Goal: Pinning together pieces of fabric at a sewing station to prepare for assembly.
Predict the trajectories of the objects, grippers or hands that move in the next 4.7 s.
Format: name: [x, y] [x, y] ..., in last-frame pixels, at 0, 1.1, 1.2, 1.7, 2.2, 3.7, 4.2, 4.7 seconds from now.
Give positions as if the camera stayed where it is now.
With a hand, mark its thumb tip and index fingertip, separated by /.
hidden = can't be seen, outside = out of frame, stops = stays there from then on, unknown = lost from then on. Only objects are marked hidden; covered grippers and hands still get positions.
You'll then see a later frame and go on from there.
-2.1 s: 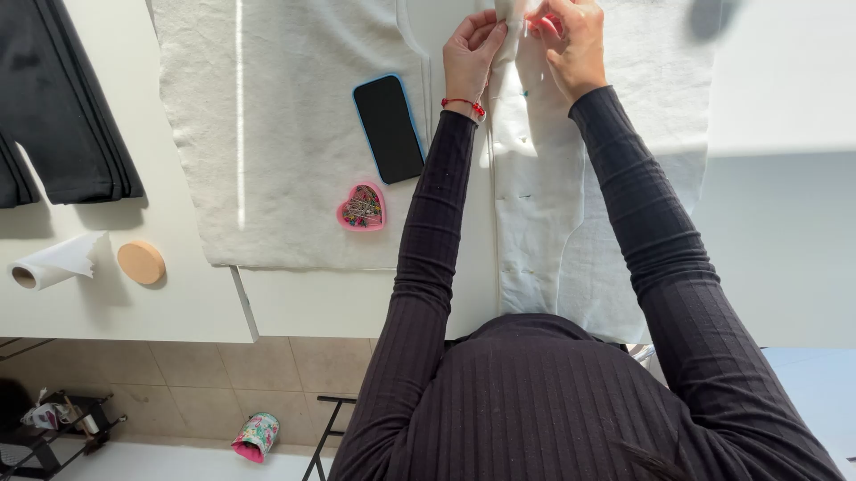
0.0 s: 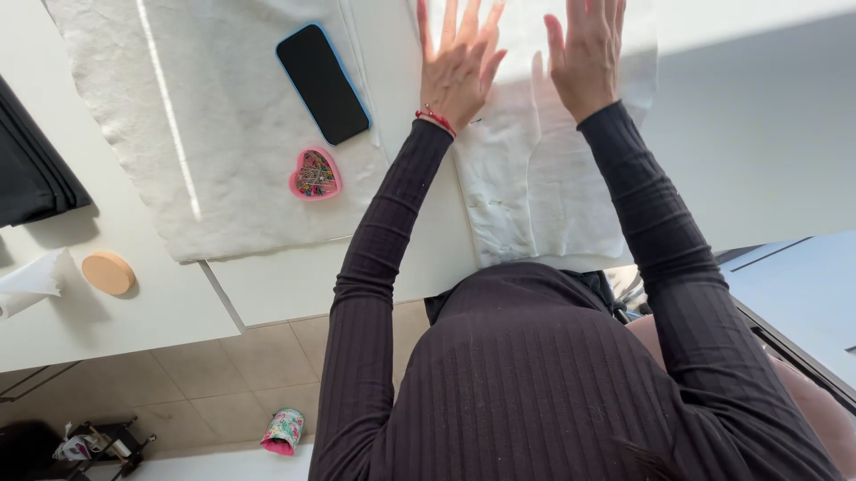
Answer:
smartphone in blue case: [322, 84] [322, 84] [322, 84] [194, 225] [220, 139] outside outside hidden
pink heart-shaped pin box: [314, 175] [314, 175] [314, 175] [212, 278] [69, 286] [81, 262] stops
pinned white fabric piece: [555, 127] [605, 87] [559, 100] [314, 161] stops
cream fabric panel: [214, 120] [214, 120] [214, 120] [214, 120] [214, 120] [66, 191] [65, 216] outside
left hand: [496, 41]/[486, 3] [534, 46]/[523, 1] [483, 56]/[451, 13] [271, 238]/[205, 240] [115, 259]/[40, 279] [93, 178]/[77, 178] [123, 232]/[131, 226] [13, 317]/[32, 284]

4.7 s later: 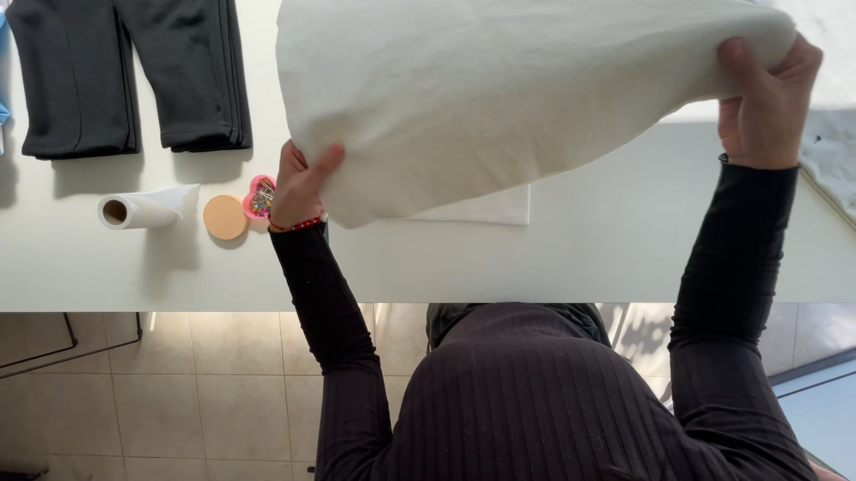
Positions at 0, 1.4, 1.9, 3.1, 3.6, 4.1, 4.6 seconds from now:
pinned white fabric piece: [829, 120] [841, 135] [720, 175] [759, 135] [809, 111] [835, 118] [835, 118]
cream fabric panel: [502, 87] [613, 147] [603, 127] [539, 156] [538, 151] [570, 138] [586, 140]
left hand: [340, 147]/[348, 131] [548, 216]/[534, 191] [571, 201]/[565, 167] [537, 217]/[526, 187] [448, 199]/[422, 182] [458, 94]/[450, 90] [464, 90]/[454, 62]
right hand: [723, 54]/[718, 39] [766, 219]/[804, 193] [799, 256]/[830, 236] [672, 167]/[696, 134] [725, 155]/[745, 125] [643, 109]/[653, 103] [680, 113]/[688, 94]

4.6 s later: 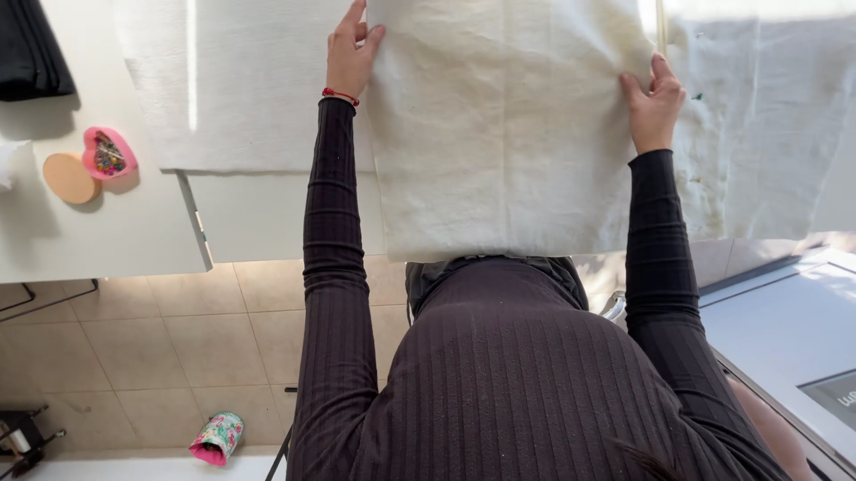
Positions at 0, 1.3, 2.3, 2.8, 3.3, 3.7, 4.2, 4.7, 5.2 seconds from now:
pinned white fabric piece: [762, 107] [762, 107] [762, 107] [762, 107] [762, 107] [762, 107] [785, 110] [770, 220] [770, 220]
cream fabric panel: [508, 114] [518, 122] [501, 120] [494, 114] [483, 118] [466, 108] [472, 92] [479, 103] [502, 120]
smooth white fabric panel: [227, 83] [227, 83] [227, 83] outside outside outside outside stops
left hand: [381, 30]/outside [420, 201]/[411, 172] [332, 12]/outside outside outside unknown
right hand: [626, 79]/[638, 55] [634, 151]/[643, 153] [630, 196]/[640, 194] [626, 167]/[640, 175] [630, 143]/[646, 151] [627, 143]/[643, 138] [677, 88]/[710, 53] [542, 122]/[573, 77] [605, 123]/[655, 91]

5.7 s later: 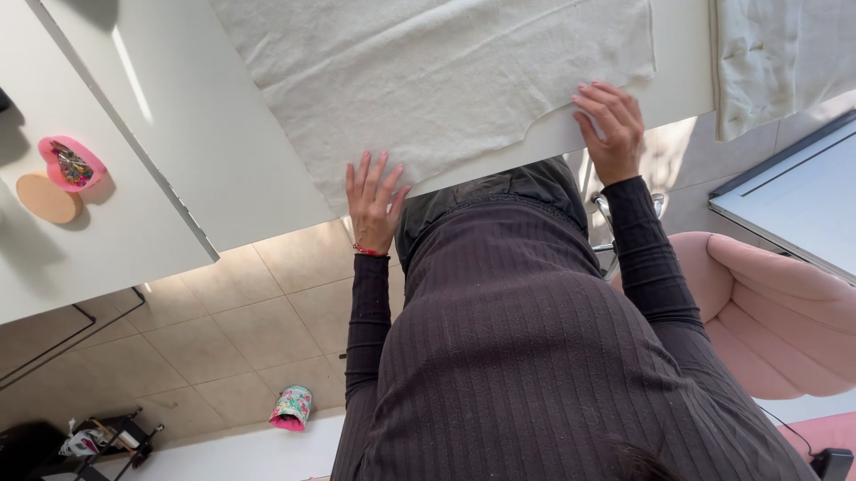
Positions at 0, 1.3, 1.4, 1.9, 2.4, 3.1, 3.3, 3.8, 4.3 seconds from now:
cream fabric panel: [441, 73] [456, 106] [456, 106] [440, 109] [449, 95] [454, 99] [458, 93] [456, 92] [468, 76]
left hand: [407, 185]/[400, 165] [361, 174]/[358, 175] [363, 174]/[359, 174] [328, 144]/[327, 142] [386, 178]/[371, 146] [295, 117]/[288, 112] [287, 101]/[284, 92] [281, 121]/[283, 114] [301, 143]/[298, 132]
right hand: [575, 113]/[576, 98] [510, 138]/[512, 137] [510, 133]/[516, 135] [563, 123]/[576, 109] [508, 165]/[511, 148] [651, 30]/[652, 26] [636, 22]/[639, 12] [645, 29]/[646, 19] [639, 51]/[652, 36]

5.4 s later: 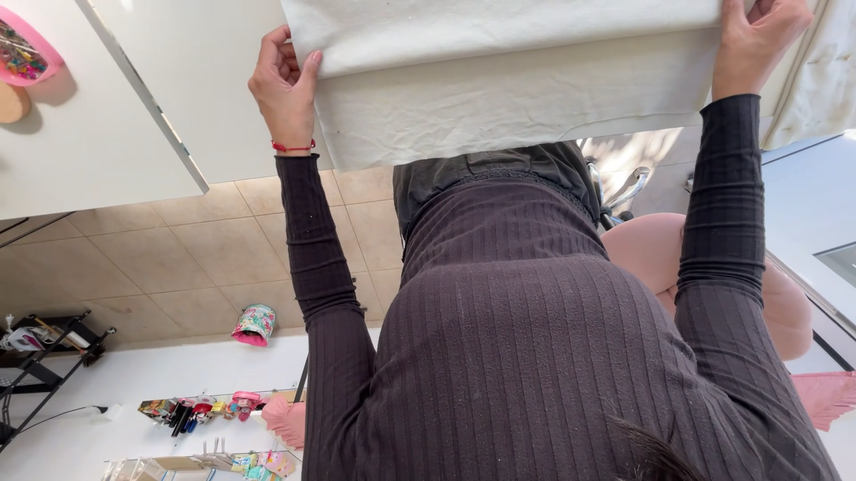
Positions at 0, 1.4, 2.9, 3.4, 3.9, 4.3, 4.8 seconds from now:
cream fabric panel: [508, 60] [511, 18] outside outside outside outside outside
left hand: [318, 52]/[298, 28] [305, 61]/[295, 39] [217, 4]/[217, 3] unknown
right hand: outside/[757, 25] outside outside outside outside outside outside

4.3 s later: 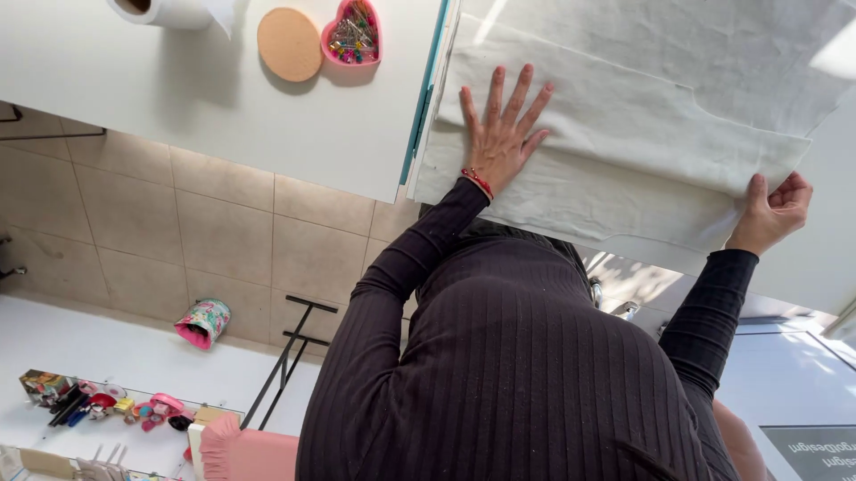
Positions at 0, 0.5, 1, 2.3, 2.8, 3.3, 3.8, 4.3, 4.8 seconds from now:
cream fabric panel: [629, 114] [621, 132] [628, 132] [662, 172] [663, 172] [668, 170] [663, 164] [656, 160] [635, 131]
left hand: [550, 131]/[550, 85] [551, 134]/[554, 89] [537, 119]/[536, 90] [561, 79]/[562, 65] [536, 107]/[524, 84] [522, 141]/[511, 115] [530, 139]/[532, 102] [593, 156]/[587, 107] [517, 126]/[505, 82]
right hand: [755, 176]/[781, 170] [756, 180]/[785, 173] [774, 188]/[804, 180] [803, 226]/[819, 229] [805, 230]/[830, 227] [789, 235]/[837, 220] [813, 224]/outside [725, 186]/[768, 160] [721, 138]/[776, 114]

